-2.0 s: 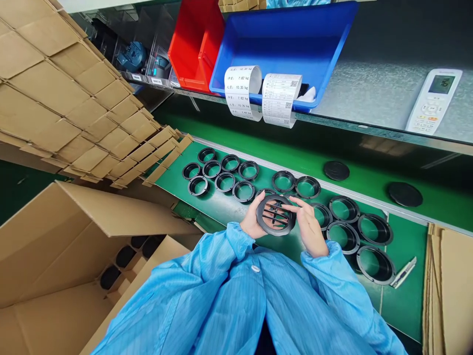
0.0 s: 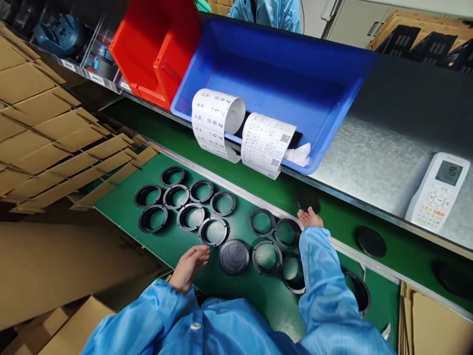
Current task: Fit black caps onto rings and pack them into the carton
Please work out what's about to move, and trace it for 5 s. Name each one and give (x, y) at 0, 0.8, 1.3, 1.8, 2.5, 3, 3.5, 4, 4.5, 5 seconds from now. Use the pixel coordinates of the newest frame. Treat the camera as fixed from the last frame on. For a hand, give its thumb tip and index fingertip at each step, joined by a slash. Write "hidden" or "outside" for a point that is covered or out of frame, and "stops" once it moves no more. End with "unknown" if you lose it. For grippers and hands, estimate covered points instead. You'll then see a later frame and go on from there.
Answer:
black louvered cap: hidden (256, 299) (259, 323) (245, 317) (254, 266) (261, 268) (261, 268) hidden hidden hidden
black louvered cap: (371, 242) (371, 242) (371, 242) (371, 242) (371, 242) (371, 242) (347, 224) (250, 276) (243, 325) (261, 347)
left hand: (208, 250)/(208, 249) (241, 284)/(265, 284) (240, 300)/(270, 312) (240, 291)/(256, 304) (225, 293)/(227, 266) (225, 277)/(228, 262) (241, 266)/(238, 259) (231, 261)/(253, 251) (211, 314)/(245, 283) (233, 315)/(271, 313)

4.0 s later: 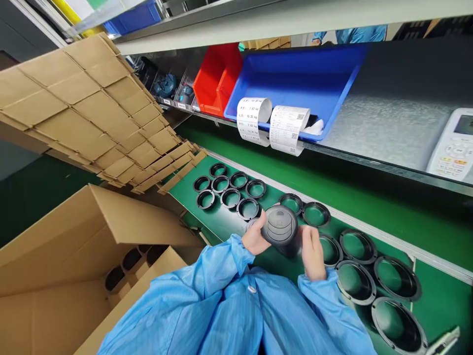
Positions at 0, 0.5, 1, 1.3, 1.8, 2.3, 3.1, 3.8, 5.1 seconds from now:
black louvered cap: (279, 226) (276, 240) (289, 261) (292, 266) (294, 269) (292, 263) (291, 247) (277, 232) (282, 242)
left hand: (264, 210)/(281, 209) (252, 228)/(274, 221) (266, 240)/(296, 248) (271, 244)/(300, 255) (273, 245)/(307, 262) (270, 235)/(301, 244) (274, 222)/(299, 233) (258, 208)/(283, 220) (260, 216)/(285, 226)
right hand: (301, 230)/(291, 230) (318, 241)/(315, 226) (319, 258)/(313, 242) (309, 278)/(293, 263) (333, 281)/(301, 265) (336, 268)/(302, 257) (285, 256)/(281, 257) (283, 252)/(276, 245) (317, 266)/(308, 261)

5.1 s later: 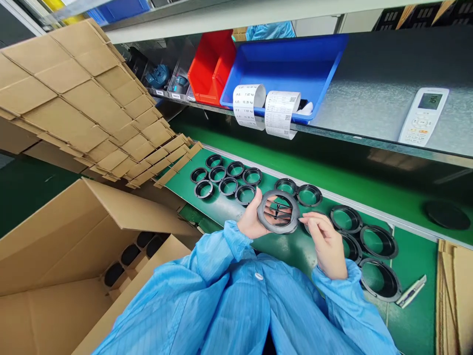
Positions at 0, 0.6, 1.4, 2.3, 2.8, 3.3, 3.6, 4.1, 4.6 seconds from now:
black louvered cap: (279, 211) (278, 220) (314, 221) (310, 220) stops
black louvered cap: (446, 214) (446, 214) (446, 214) (446, 214) (371, 207) (293, 200) (282, 213) (280, 224) (274, 218)
left hand: (258, 189)/(281, 197) (263, 202)/(283, 213) (278, 216)/(279, 221) (269, 228)/(276, 218) (279, 215)/(279, 210) (287, 186)/(294, 184) (266, 189)/(288, 194) (265, 196)/(290, 207) (262, 196)/(282, 206)
right hand: (310, 223)/(302, 222) (278, 237)/(277, 219) (303, 224)/(320, 208) (335, 202)/(344, 196) unknown

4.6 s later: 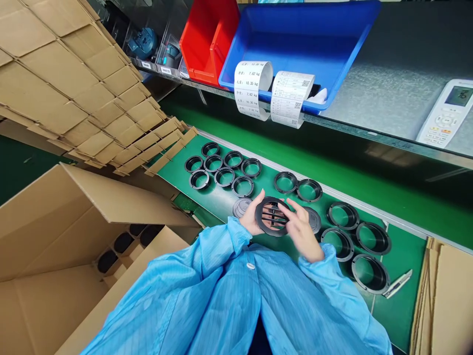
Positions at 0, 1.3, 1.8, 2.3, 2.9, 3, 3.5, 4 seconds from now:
black louvered cap: (242, 208) (245, 207) (246, 219) (87, 297) (106, 283) (117, 280) (128, 277) (123, 278)
black louvered cap: (274, 216) (279, 181) hidden hidden (131, 261) (137, 261) (148, 258) (142, 257)
left hand: (262, 192)/(283, 203) (254, 218)/(246, 203) (254, 232)/(240, 206) (100, 294)/(55, 310) (111, 285)/(96, 280) (119, 282)/(106, 277) (129, 278)/(123, 273) (111, 269)/(114, 270)
right hand: (287, 223)/(278, 210) (266, 180)/(274, 169) unknown

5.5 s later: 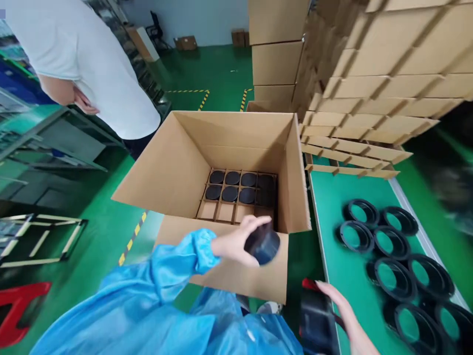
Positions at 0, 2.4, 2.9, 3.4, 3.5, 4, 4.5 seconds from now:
right hand: (322, 346)/(322, 288) (365, 336)/(360, 322) outside outside outside outside unknown

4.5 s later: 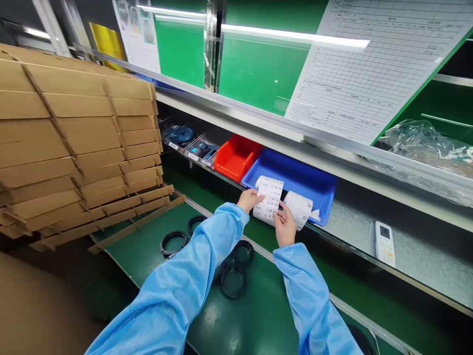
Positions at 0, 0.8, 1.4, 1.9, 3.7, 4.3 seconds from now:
white weight label: (265, 212) (265, 232) (243, 233) (265, 221) hidden hidden
left hand: (268, 195)/(260, 197) (257, 205)/(253, 194) (262, 214)/(256, 202) (288, 212)/(289, 211) unknown
right hand: (275, 213)/(279, 203) (279, 235)/(279, 235) (288, 228)/(295, 227) (302, 229)/(307, 221) unknown

